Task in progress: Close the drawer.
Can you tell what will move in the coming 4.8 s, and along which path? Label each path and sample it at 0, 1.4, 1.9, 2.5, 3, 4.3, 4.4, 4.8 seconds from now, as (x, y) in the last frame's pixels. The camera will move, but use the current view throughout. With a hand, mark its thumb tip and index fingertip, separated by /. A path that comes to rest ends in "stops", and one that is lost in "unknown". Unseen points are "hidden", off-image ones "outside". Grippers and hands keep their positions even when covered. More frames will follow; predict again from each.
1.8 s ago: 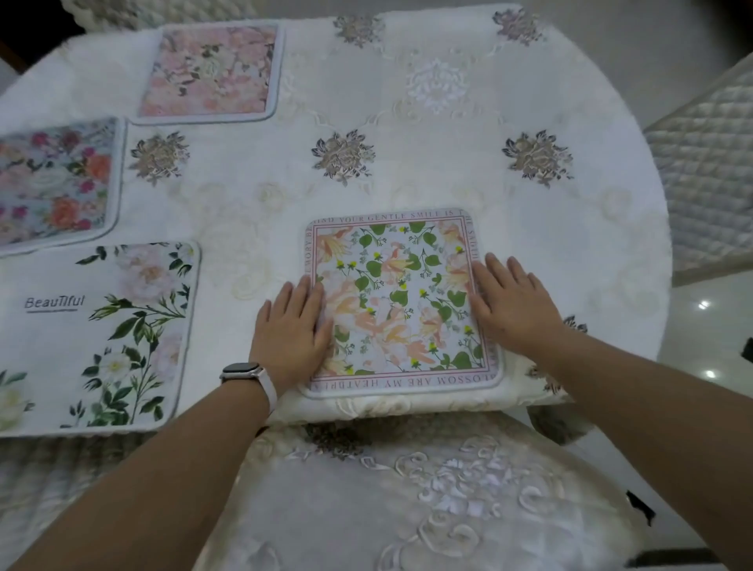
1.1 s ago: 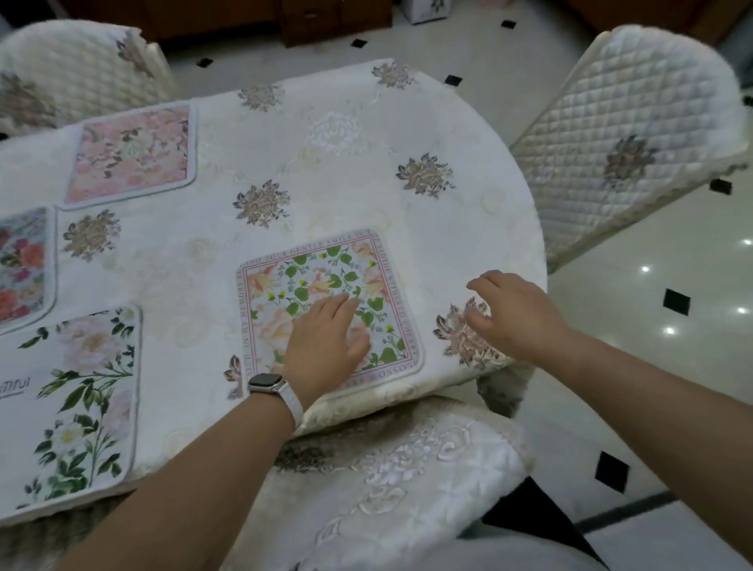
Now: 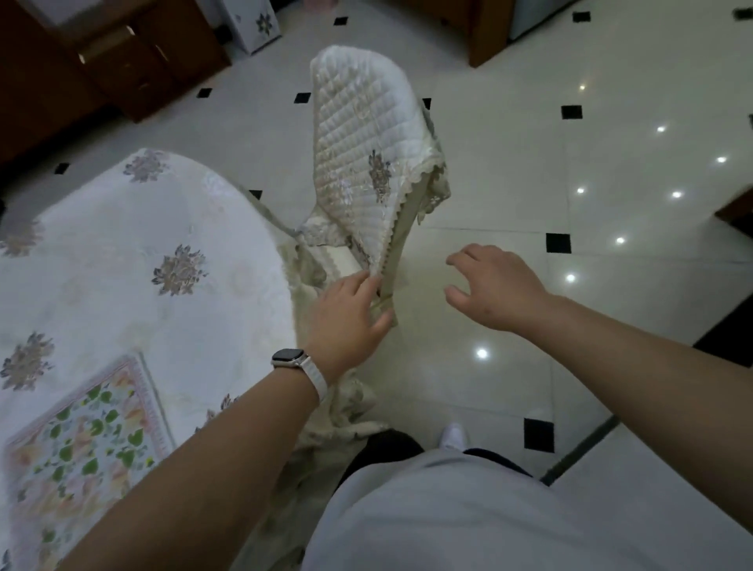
left hand: (388, 308)/(378, 277) (498, 83)/(495, 70) (522, 16)/(511, 9) outside outside outside outside outside
right hand: (447, 288)/(452, 263) (553, 78)/(556, 69) outside outside outside outside outside outside

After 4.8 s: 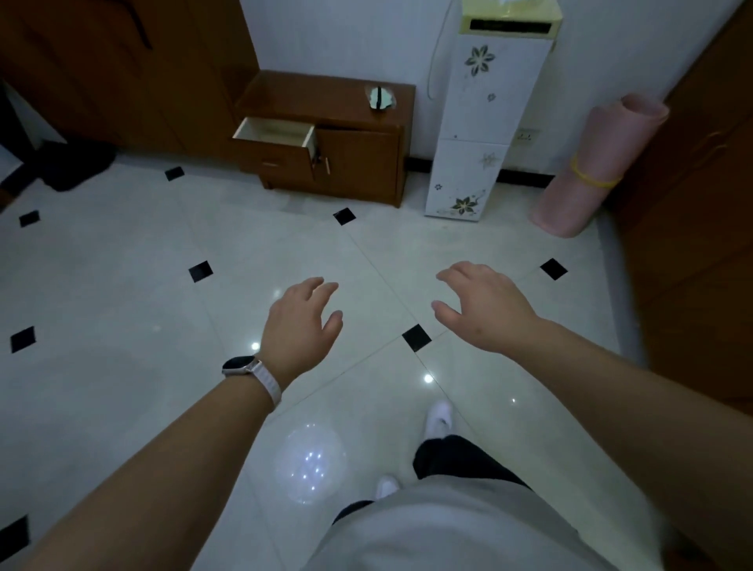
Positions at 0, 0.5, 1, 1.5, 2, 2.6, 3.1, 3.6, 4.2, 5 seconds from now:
left hand: (335, 314)/(330, 285) (299, 199)/(290, 181) (238, 145)/(230, 131) (179, 114)/(176, 102) (198, 100)/(194, 94) (239, 107)/(233, 107) (272, 145)/(255, 146) (276, 140)/(256, 140) (282, 135)/(259, 134) (284, 121)/(266, 122)
right hand: (437, 301)/(440, 274) (376, 174)/(376, 162) (299, 121)/(300, 116) (233, 84)/(240, 79) (238, 84)/(243, 81) (263, 84)/(262, 83) (280, 116)/(276, 109) stops

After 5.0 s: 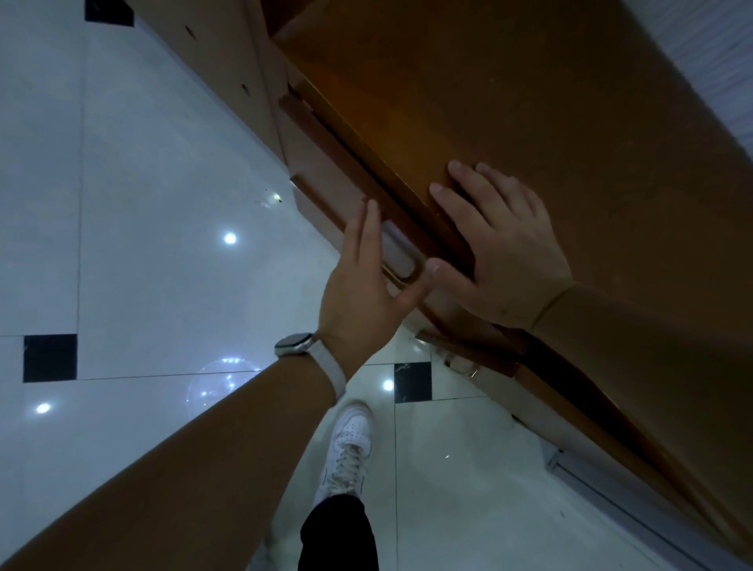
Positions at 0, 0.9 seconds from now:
left hand: (436, 269)/(369, 199) (423, 276)/(389, 218)

